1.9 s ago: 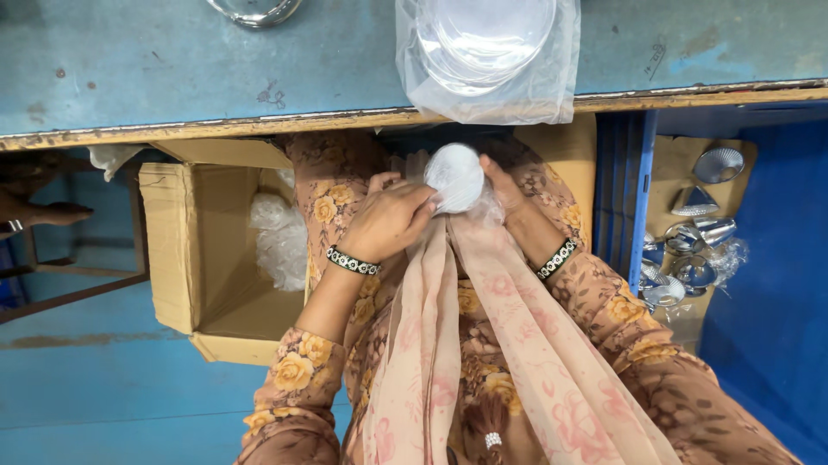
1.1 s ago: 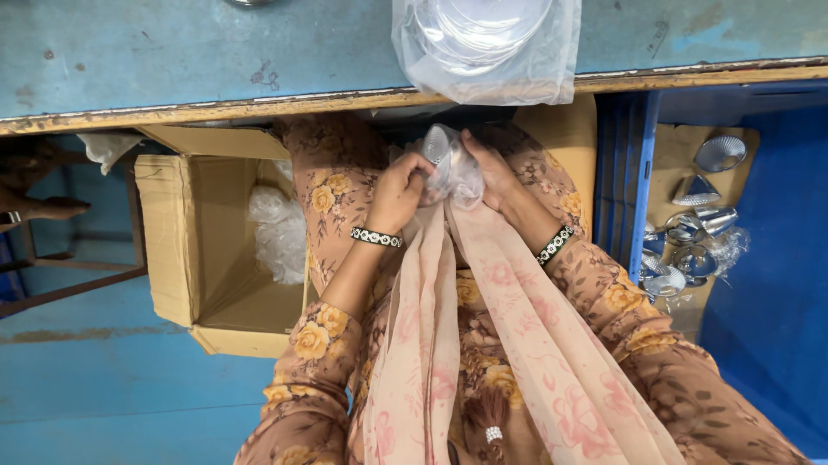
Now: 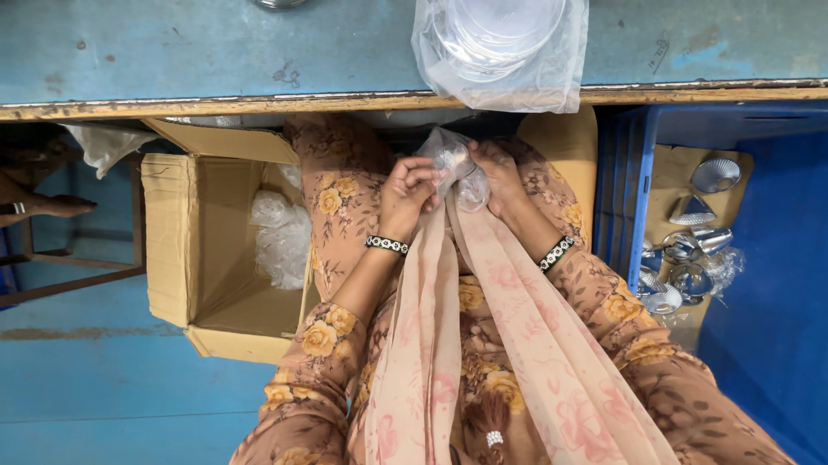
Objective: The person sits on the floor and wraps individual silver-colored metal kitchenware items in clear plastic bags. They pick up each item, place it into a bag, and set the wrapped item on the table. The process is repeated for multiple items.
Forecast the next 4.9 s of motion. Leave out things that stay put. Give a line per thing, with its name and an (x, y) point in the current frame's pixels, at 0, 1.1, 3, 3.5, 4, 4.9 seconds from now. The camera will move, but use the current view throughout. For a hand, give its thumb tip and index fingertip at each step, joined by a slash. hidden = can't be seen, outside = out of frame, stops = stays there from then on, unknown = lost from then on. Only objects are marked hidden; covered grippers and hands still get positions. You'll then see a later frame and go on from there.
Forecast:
shiny metal cone cup: (452, 158) outside outside outside hidden hidden
shiny metal cone cup: hidden hidden hidden (426, 192) (442, 182) (441, 163)
bunch of crumpled clear plastic bags: (472, 190) (468, 174) (479, 180) (476, 214) (480, 214) (474, 198)
left hand: (434, 183)/(429, 165) (261, 63)/(263, 58) unknown
right hand: (471, 145)/(473, 153) (494, 136)/(490, 141) (484, 153)/(486, 147) (466, 169)/(437, 176) (461, 173)/(440, 165) (468, 163)/(467, 160)

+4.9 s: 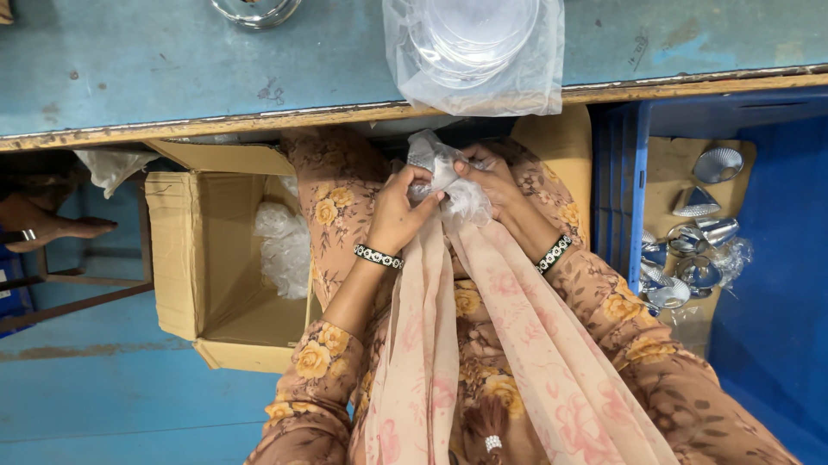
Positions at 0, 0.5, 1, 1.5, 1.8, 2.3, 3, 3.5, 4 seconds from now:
shiny metal cone cup: (432, 165) (432, 171) (459, 171) (438, 171) (449, 182) (432, 185) hidden hidden outside
bunch of crumpled clear plastic bags: (467, 199) (466, 200) (474, 196) (464, 197) (473, 194) (481, 159) (456, 164) (453, 165) (457, 171)
left hand: (440, 195)/(427, 180) (438, 194)/(439, 175) (458, 202)/(453, 196) (434, 187)/(434, 185) (434, 188)/(436, 184) (403, 208)/(403, 195) outside outside outside
right hand: (460, 165)/(459, 161) (460, 166)/(456, 158) (481, 151)/(480, 147) (462, 167)/(458, 159) (468, 148)/(465, 150) (498, 140)/(483, 140) (481, 139)/(473, 142) (479, 140)/(470, 143) (471, 160)/(472, 149)

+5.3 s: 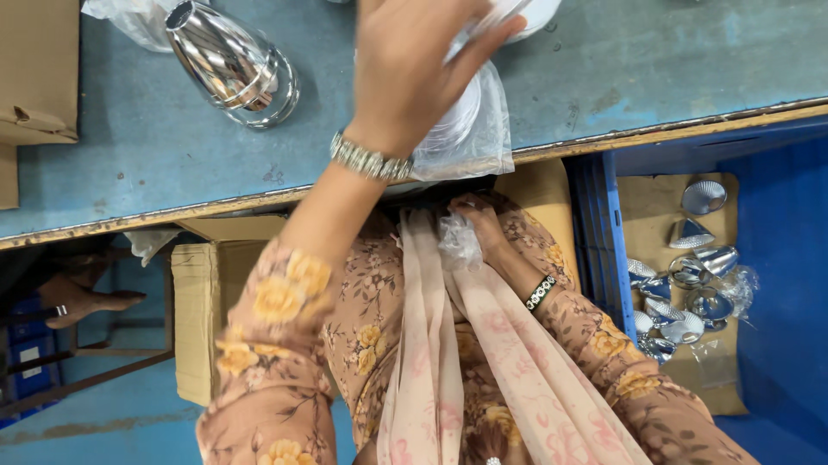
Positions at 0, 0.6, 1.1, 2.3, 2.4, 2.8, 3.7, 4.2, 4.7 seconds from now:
shiny metal cone cup: (492, 18) (429, 240) (430, 232) (426, 229) (425, 228) (430, 219) (433, 219) (430, 217) (427, 213)
bunch of crumpled clear plastic bags: (458, 240) (471, 258) (466, 256) (460, 252) (458, 251) (455, 243) stops
left hand: (493, 42)/(468, 10) (453, 262)/(436, 243) (450, 256)/(434, 226) (444, 255)/(442, 238) (443, 255)/(439, 236) (421, 238)/(412, 228) (427, 244)/(421, 235) (397, 225)/(397, 221) (358, 214)/(361, 211)
right hand: (458, 206)/(454, 202) (445, 224)/(427, 223) (440, 224)/(430, 219) (440, 213)/(440, 218) (439, 214)/(439, 219) (445, 206)/(444, 211) stops

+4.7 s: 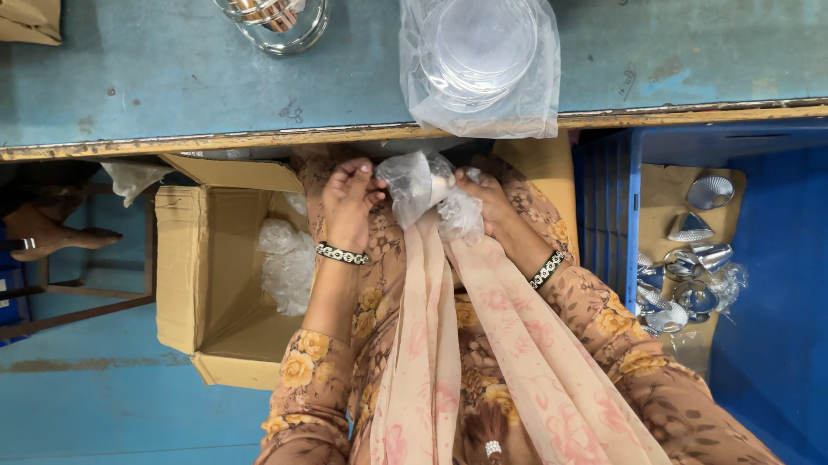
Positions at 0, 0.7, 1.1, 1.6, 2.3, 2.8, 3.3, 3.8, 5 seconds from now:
shiny metal cone cup: (431, 181) (426, 185) (427, 186) (408, 186) (424, 190) (369, 193) outside outside outside
bunch of crumpled clear plastic bags: (461, 214) (457, 216) (459, 214) (472, 187) (463, 224) (454, 212) (448, 207) stops
left hand: (365, 169)/(368, 167) (426, 204)/(420, 196) (419, 210)/(419, 195) (390, 197)/(393, 193) (434, 213)/(406, 167) (384, 210)/(357, 167) outside outside outside
right hand: (459, 173)/(454, 179) (449, 177)/(449, 178) (453, 174)/(454, 176) (482, 157)/(473, 159) (454, 192)/(444, 193) (454, 189)/(446, 187) (455, 189)/(446, 181) (456, 190)/(447, 181) (451, 192)/(445, 191)

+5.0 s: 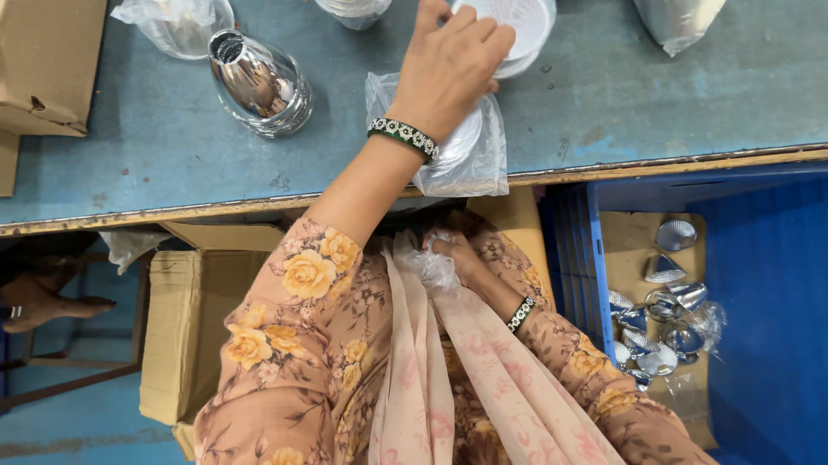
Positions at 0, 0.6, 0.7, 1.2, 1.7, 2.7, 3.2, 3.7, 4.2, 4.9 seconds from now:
shiny metal cone cup: (507, 26) (422, 196) (421, 242) (409, 256) (409, 249) (412, 241) (417, 235) (417, 235) (428, 235) (413, 231)
bunch of crumpled clear plastic bags: (430, 265) (445, 275) (453, 280) (447, 283) (443, 282) (442, 273) (444, 266) (444, 260) (450, 258) (450, 252)
left hand: (494, 77)/(495, 54) (442, 229)/(413, 212) (445, 275)/(418, 274) (432, 283)/(421, 265) (421, 261)/(414, 243) (416, 256)/(405, 254) (418, 260)/(403, 247) (415, 260)/(398, 249) (427, 267)/(420, 259) (392, 244)/(384, 226)
right hand: (432, 247)/(427, 247) (431, 244)/(421, 241) (435, 242)/(418, 238) (418, 265)/(408, 250) (419, 251)/(407, 236) (423, 243)/(416, 227) (429, 236)/(426, 223) (438, 228)/(441, 229) (453, 230)/(454, 221) (460, 210)/(457, 215)

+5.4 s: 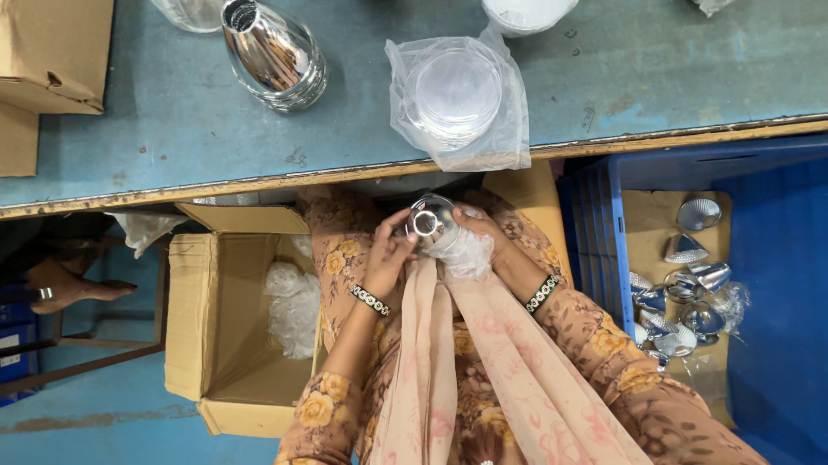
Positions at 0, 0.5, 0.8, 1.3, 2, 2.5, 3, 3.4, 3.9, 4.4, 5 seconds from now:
shiny metal cone cup: (431, 220) (410, 234) (392, 226) (267, 15) (271, 43) stops
shiny metal cone cup: (529, 10) (529, 10) (529, 10) (529, 10) outside (457, 217) (428, 239) (427, 241) (438, 226) (440, 213) (442, 213)
bunch of crumpled clear plastic bags: (466, 252) (462, 252) (451, 268) (450, 246) (454, 256) (470, 260) (471, 272) (470, 274) (465, 258) (459, 252) (461, 252)
left hand: (417, 239)/(408, 211) (421, 258)/(397, 214) (392, 255)/(365, 196) (286, 21)/outside (536, 28)/(535, 6) (451, 257)/(460, 243) (451, 266)/(441, 251) (449, 266)/(438, 246) (449, 286)/(448, 283) (417, 233)/(412, 221) (432, 239)/(431, 230)
right hand: (455, 210)/(442, 213) (461, 224)/(445, 229) (439, 244)/(434, 239) (448, 228)/(451, 219) (436, 225)/(437, 228) (445, 214)/(429, 218) (447, 238)/(433, 228) (445, 241)/(436, 231) (459, 222)/(448, 222) (462, 207)/(449, 212) (468, 201)/(448, 211)

